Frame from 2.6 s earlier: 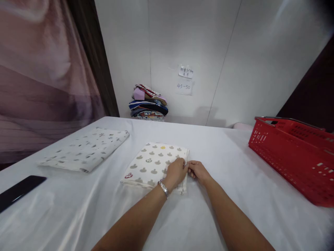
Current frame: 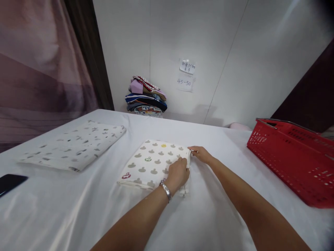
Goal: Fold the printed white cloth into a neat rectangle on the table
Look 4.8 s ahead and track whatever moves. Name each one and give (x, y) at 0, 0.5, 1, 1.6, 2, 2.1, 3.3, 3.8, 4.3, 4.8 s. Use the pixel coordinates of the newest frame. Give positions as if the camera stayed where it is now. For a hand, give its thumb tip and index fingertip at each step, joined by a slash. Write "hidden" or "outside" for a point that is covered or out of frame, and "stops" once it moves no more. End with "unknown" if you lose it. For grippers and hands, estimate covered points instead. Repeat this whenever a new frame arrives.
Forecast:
left hand: (187, 169)/(186, 166) (186, 169)/(186, 166) (189, 166)/(185, 165) (184, 160)/(185, 164) (188, 166)/(187, 167) (191, 169)/(187, 166) (181, 154)/(179, 158) stops
right hand: (191, 153)/(186, 149) (190, 150)/(185, 150) (193, 149)/(189, 148) (190, 152)/(190, 155) (189, 151)/(189, 154) (189, 150)/(189, 153) (189, 151)/(187, 149) (189, 151)/(185, 151) (191, 151)/(185, 148) (189, 151)/(186, 151)

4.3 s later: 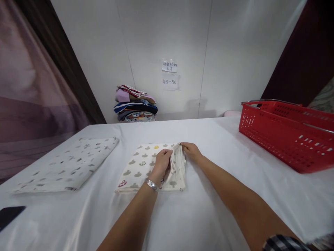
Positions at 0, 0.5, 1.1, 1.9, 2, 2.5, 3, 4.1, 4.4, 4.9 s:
left hand: (173, 151)/(172, 155) (173, 150)/(172, 154) (170, 146)/(169, 154) (160, 144)/(158, 147) (160, 144)/(158, 146) (179, 150)/(178, 144) (178, 149)/(178, 145) (176, 150)/(177, 148) (184, 153)/(184, 150) (176, 154)/(178, 152)

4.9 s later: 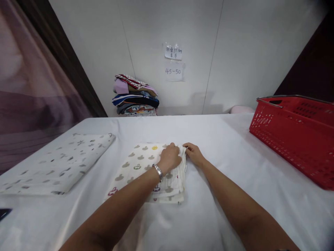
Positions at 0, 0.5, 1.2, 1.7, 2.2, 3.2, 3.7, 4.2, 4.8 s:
left hand: (176, 157)/(178, 155) (179, 157)/(179, 154) (178, 154)/(180, 150) (179, 151)/(179, 151) (180, 153)/(181, 156) (176, 162)/(177, 161) (177, 160)/(179, 162) (185, 163)/(181, 160) (180, 164)/(182, 164)

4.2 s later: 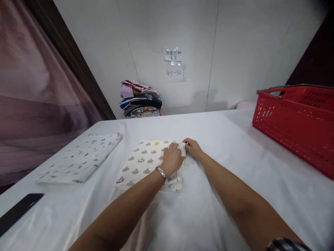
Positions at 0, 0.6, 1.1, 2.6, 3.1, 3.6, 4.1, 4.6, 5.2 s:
white cloth with grey mushroom print: (154, 162) (154, 162) (154, 162) (155, 164) (156, 166) (165, 161) (177, 158) (176, 158) (175, 157)
left hand: (184, 157)/(180, 154) (179, 157)/(181, 158) (182, 157)/(183, 155) (190, 175)/(185, 157) (179, 199)/(178, 179) (163, 186)/(172, 177) (157, 187)/(166, 170) (156, 177)/(158, 166) (158, 174)/(158, 170)
right hand: (185, 145)/(182, 145) (185, 144)/(181, 139) (186, 145)/(181, 145) (187, 146)/(181, 145) (186, 147)/(182, 144) (186, 151)/(189, 150) (195, 162)/(196, 153) (178, 177)/(178, 163) (194, 159)/(196, 151)

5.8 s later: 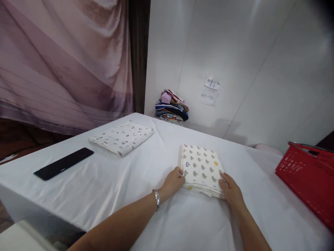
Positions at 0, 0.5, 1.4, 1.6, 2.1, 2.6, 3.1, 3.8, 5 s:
left hand: (183, 179)/(183, 176) (186, 176)/(187, 166) (199, 194)/(204, 179) (197, 194)/(203, 179) (194, 194)/(202, 179) (195, 195)/(202, 181) (195, 196)/(202, 181) (178, 166)/(179, 158) (178, 167)/(174, 156)
right hand: (221, 180)/(220, 174) (224, 179)/(225, 174) (220, 183)/(214, 177) (219, 182)/(214, 178) (218, 162)/(217, 157) (222, 161)/(218, 159) (204, 169)/(206, 162) (195, 179)/(197, 170) (212, 178)/(218, 171)

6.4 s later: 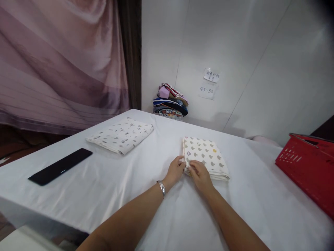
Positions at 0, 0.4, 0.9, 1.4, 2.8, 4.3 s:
left hand: (185, 163)/(185, 158) (185, 164)/(184, 157) (186, 165)/(185, 157) (185, 162)/(184, 158) (192, 170)/(193, 165) (191, 169)/(193, 167)
right hand: (191, 167)/(188, 165) (190, 167)/(187, 166) (189, 171)/(187, 164) (194, 169)/(188, 164) (230, 175)/(227, 169) (231, 177)/(228, 175)

